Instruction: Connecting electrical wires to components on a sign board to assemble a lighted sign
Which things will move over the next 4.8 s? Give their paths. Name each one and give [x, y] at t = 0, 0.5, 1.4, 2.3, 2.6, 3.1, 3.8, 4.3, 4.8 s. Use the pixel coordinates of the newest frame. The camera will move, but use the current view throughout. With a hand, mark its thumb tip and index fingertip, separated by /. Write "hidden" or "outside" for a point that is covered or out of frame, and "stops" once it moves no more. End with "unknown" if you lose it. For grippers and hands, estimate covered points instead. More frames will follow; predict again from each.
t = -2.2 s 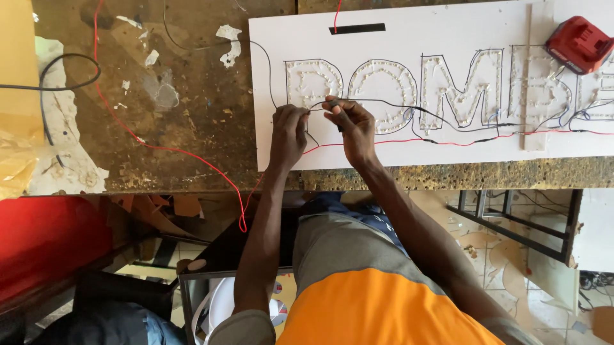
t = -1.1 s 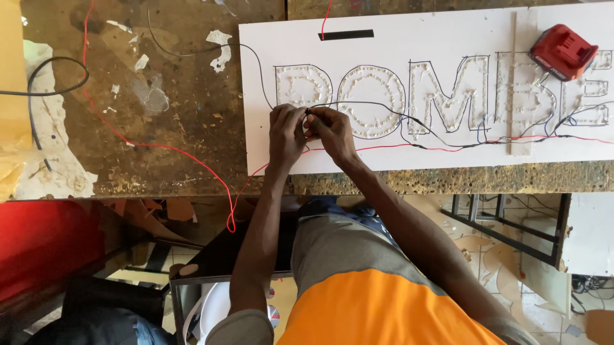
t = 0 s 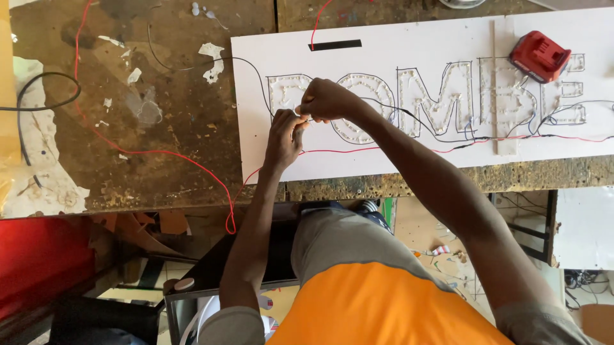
black electrical tape strip: [305, 115] [300, 111] [313, 108] [305, 120] [308, 98] [313, 105] [312, 119] [310, 123] [318, 104]
left hand: [307, 122]/[305, 125] [301, 118]/[296, 124] [303, 119]/[306, 117] [301, 108]/[308, 114] [304, 117]/[309, 118] [302, 122]/[312, 116] [305, 123]/[306, 126] [305, 117]/[312, 120] [312, 125]/[313, 114]
right hand: [301, 112]/[302, 117] [295, 104]/[291, 109] [314, 102]/[310, 95] [305, 110]/[305, 114] [313, 95]/[309, 96] [312, 100]/[312, 97] [319, 106]/[301, 92] [304, 120]/[305, 120] [318, 99]/[316, 100]

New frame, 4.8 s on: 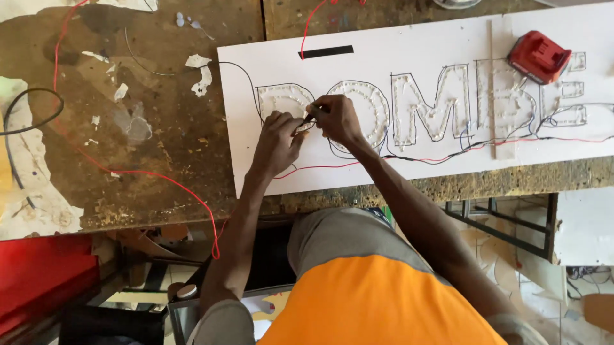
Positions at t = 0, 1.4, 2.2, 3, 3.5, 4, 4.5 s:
black electrical tape strip: [310, 114] [303, 125] [311, 118] [303, 127] [311, 118] [308, 133] [312, 116]
left hand: [305, 135]/[305, 125] [297, 124]/[301, 128] [305, 129]/[311, 124] stops
right hand: [310, 109]/[308, 109] [311, 119]/[302, 123] [310, 111]/[317, 101] [307, 121]/[307, 128] [308, 113]/[308, 113] [306, 127]/[297, 107] [310, 114]/[309, 115]

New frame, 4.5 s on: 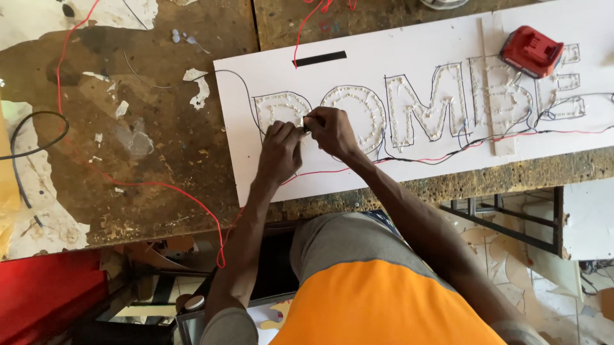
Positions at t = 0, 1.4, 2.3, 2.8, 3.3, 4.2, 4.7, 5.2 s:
black electrical tape strip: [307, 124] [304, 135] [306, 144] [305, 136] [305, 135] hidden hidden hidden
left hand: [299, 139]/[304, 136] [299, 132]/[303, 142] [301, 145]/[305, 144] [302, 134]/[302, 133] [309, 137]/[302, 142] [325, 65]/[326, 64] [334, 55]/[340, 55] [330, 60]/[340, 56]
right hand: [306, 121]/[304, 123] [307, 135]/[304, 136] [309, 140]/[314, 153] [306, 137]/[316, 146] [311, 134]/[310, 135] [348, 54]/[344, 54] [359, 51]/[358, 44] [364, 52]/[360, 46]

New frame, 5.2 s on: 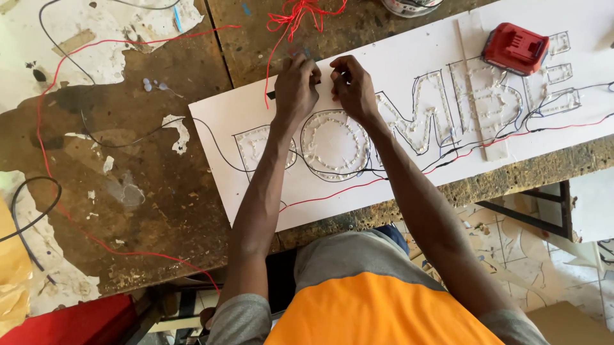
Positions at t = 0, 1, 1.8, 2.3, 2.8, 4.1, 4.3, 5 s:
black electrical tape strip: [294, 89] [337, 161] [350, 198] [355, 218] [346, 203] [286, 187] stops
long red wire: [288, 206] [288, 206] [288, 206] [288, 206] [288, 206] [287, 185] stops
left hand: [305, 84]/[314, 80] [334, 158]/[332, 162] [350, 201]/[346, 202] [352, 226]/[352, 223] [340, 200]/[342, 196] [280, 196]/[282, 195] [280, 195]/[282, 195] [280, 196]/[285, 190]
right hand: [337, 75]/[332, 69] [352, 146]/[328, 152] [352, 186]/[341, 189] [386, 182]/[350, 187] [347, 198]/[343, 200] [290, 188]/[287, 184] stops

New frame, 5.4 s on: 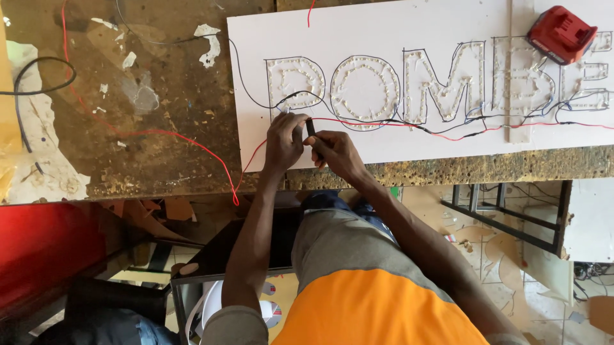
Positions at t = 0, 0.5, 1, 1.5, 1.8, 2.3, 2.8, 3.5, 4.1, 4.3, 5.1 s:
black electrical tape strip: [310, 127] [310, 118] [312, 119] [315, 118] [309, 121] [305, 129] [317, 121] [315, 114] [312, 127] [308, 133] [316, 116]
left hand: [300, 121]/[310, 118] [302, 127]/[310, 127] [310, 128]/[309, 130] [306, 128]/[314, 124] [298, 134]/[309, 130] [297, 130]/[302, 134] [303, 132]/[315, 131] [311, 126]/[313, 113] [308, 135]/[309, 134] [301, 131]/[303, 136] [315, 131]/[314, 124]
right hand: [309, 139]/[306, 145] [305, 106]/[305, 115] [308, 113]/[306, 111] [309, 108]/[310, 120] [320, 111]/[306, 99] [301, 120]/[299, 110] [315, 116]/[311, 113] [315, 110]/[317, 103] [318, 111]/[315, 96] [327, 125]/[300, 110] [313, 111]/[313, 110]

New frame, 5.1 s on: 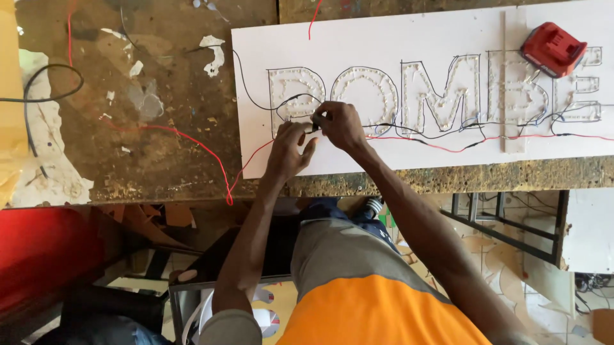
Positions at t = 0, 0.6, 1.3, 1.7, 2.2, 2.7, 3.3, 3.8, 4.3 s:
black electrical tape strip: [316, 124] [311, 138] [310, 121] [317, 123] [311, 138] [303, 131] [310, 142] [306, 136] [300, 133]
long red wire: [313, 131] [311, 132] [311, 132] [314, 132] [308, 136] [306, 134] [310, 139] [306, 137] [300, 133]
left hand: [314, 139]/[313, 132] [308, 137]/[309, 140] [305, 138]/[312, 139] [309, 135]/[315, 130] [308, 137]/[313, 124] [310, 122]/[305, 143] [305, 137]/[310, 132] [303, 130]/[306, 136] [296, 138]/[295, 109]
right hand: [312, 119]/[312, 118] [326, 138]/[310, 107] [313, 117]/[311, 121] [316, 118]/[313, 106] [315, 132]/[311, 136] [312, 137]/[309, 137] [312, 135]/[321, 142] [314, 141]/[314, 143] [305, 133]/[306, 135]

